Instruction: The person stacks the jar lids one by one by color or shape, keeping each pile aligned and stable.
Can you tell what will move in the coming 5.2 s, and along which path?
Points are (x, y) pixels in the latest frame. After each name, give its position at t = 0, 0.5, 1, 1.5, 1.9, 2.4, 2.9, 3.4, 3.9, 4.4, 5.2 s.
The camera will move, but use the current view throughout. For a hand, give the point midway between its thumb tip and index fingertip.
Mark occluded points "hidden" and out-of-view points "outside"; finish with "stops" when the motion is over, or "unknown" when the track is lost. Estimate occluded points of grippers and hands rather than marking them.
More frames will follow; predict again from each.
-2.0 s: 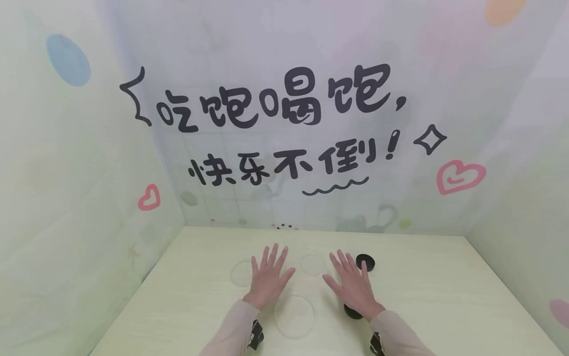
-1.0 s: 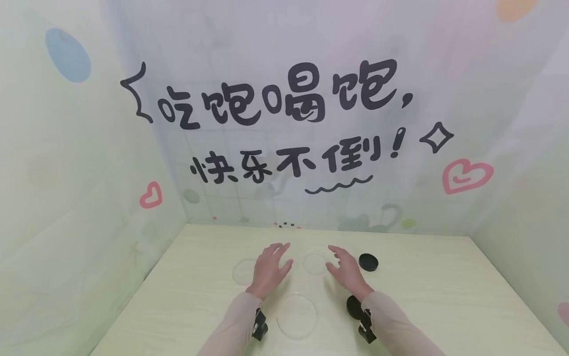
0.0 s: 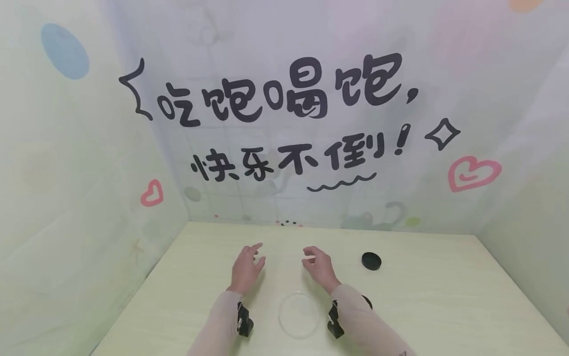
medium clear lid: (247, 270) (247, 270) (247, 270) (249, 269) (249, 270) (250, 269) (251, 270) (254, 270) (258, 269) (267, 266) (292, 281)
left hand: (264, 252) (245, 257) (236, 264) (235, 266) (236, 268) (236, 269) (237, 269) (240, 269) (244, 266) (253, 263) (277, 278)
right hand: (304, 257) (283, 263) (268, 267) (261, 269) (262, 269) (263, 268) (265, 270) (268, 270) (273, 266) (283, 265) (309, 280)

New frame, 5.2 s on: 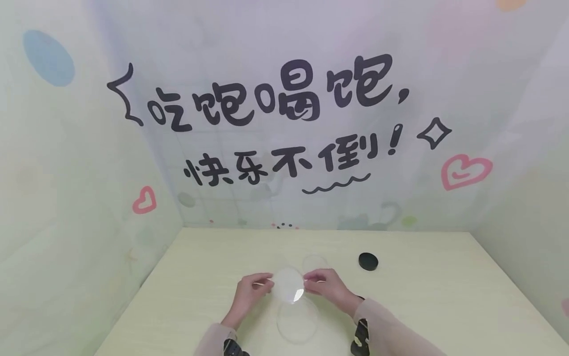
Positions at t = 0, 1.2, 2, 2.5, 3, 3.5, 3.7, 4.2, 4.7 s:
medium clear lid: (288, 285) (298, 312) (298, 317) stops
left hand: (273, 282) (283, 311) (284, 314) (283, 315) (282, 315) (283, 314) (283, 313) (282, 307) (288, 286)
right hand: (305, 283) (315, 311) (315, 313) (313, 315) (312, 315) (313, 315) (314, 316) (317, 310) (320, 291)

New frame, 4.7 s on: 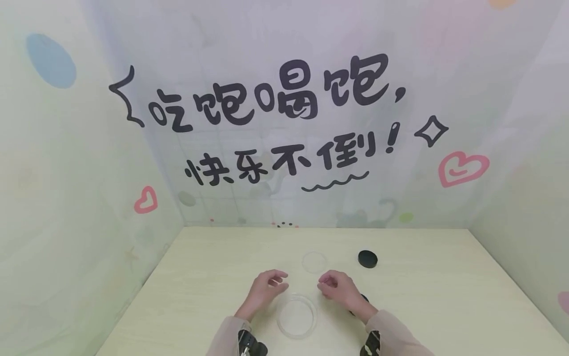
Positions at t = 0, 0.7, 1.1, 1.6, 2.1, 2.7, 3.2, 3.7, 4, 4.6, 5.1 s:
small clear lid: (315, 262) (315, 262) (315, 262) (315, 262) (314, 262) (314, 264) (313, 265) (311, 263) (310, 263) (306, 267) (300, 284)
left hand: (288, 283) (297, 265) (299, 258) (302, 257) (305, 261) (304, 266) (303, 265) (300, 264) (298, 261) (295, 266) (287, 283)
right hand: (320, 287) (331, 264) (331, 259) (330, 262) (327, 263) (325, 263) (328, 265) (325, 261) (324, 261) (321, 267) (315, 283)

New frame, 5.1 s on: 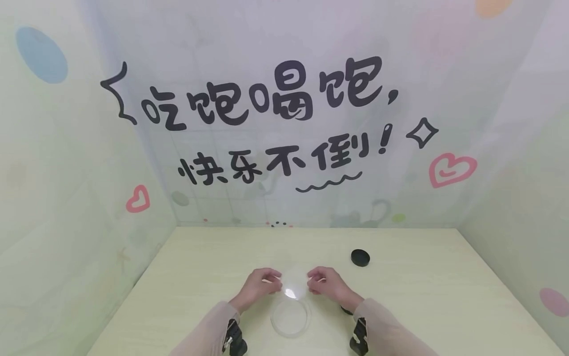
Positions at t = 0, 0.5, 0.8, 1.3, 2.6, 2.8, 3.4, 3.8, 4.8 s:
medium clear lid: (290, 315) (290, 315) (290, 315) (290, 315) (290, 315) (291, 315) (289, 310) (287, 303) (285, 299)
small clear lid: (294, 284) (290, 296) (290, 304) (289, 309) (290, 313) (291, 313) (289, 309) (287, 301) (285, 298)
large clear lid: (290, 316) (290, 316) (290, 316) (290, 316) (290, 316) (291, 315) (289, 310) (287, 303) (284, 295)
left hand: (282, 282) (278, 295) (277, 301) (276, 306) (277, 309) (276, 306) (275, 300) (272, 292) (290, 277)
right hand: (309, 282) (306, 294) (305, 300) (304, 306) (305, 306) (307, 303) (307, 298) (305, 291) (318, 283)

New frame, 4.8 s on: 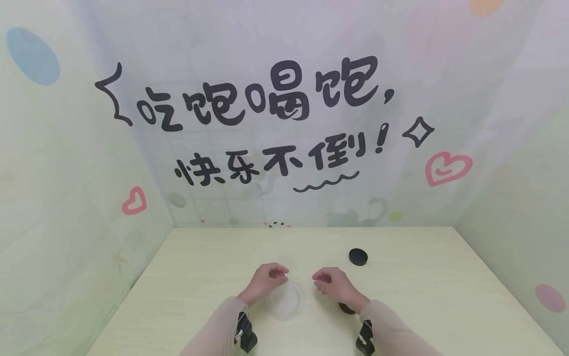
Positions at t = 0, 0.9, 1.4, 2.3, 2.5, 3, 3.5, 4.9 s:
left hand: (288, 277) (332, 274) (343, 267) (351, 260) (352, 258) (355, 258) (353, 260) (348, 262)
right hand: (316, 283) (358, 270) (373, 261) (371, 257) (370, 257) (368, 256) (368, 258) (364, 260)

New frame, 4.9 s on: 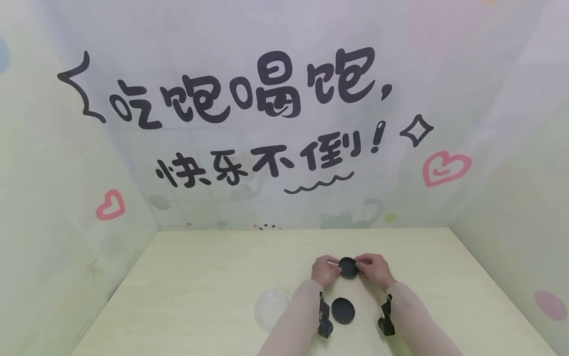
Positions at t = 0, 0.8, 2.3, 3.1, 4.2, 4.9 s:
small black lid: (348, 267) (341, 269) (342, 305) (342, 308) stops
left hand: (342, 269) (334, 271) (335, 305) stops
right hand: (359, 265) (352, 267) (354, 303) stops

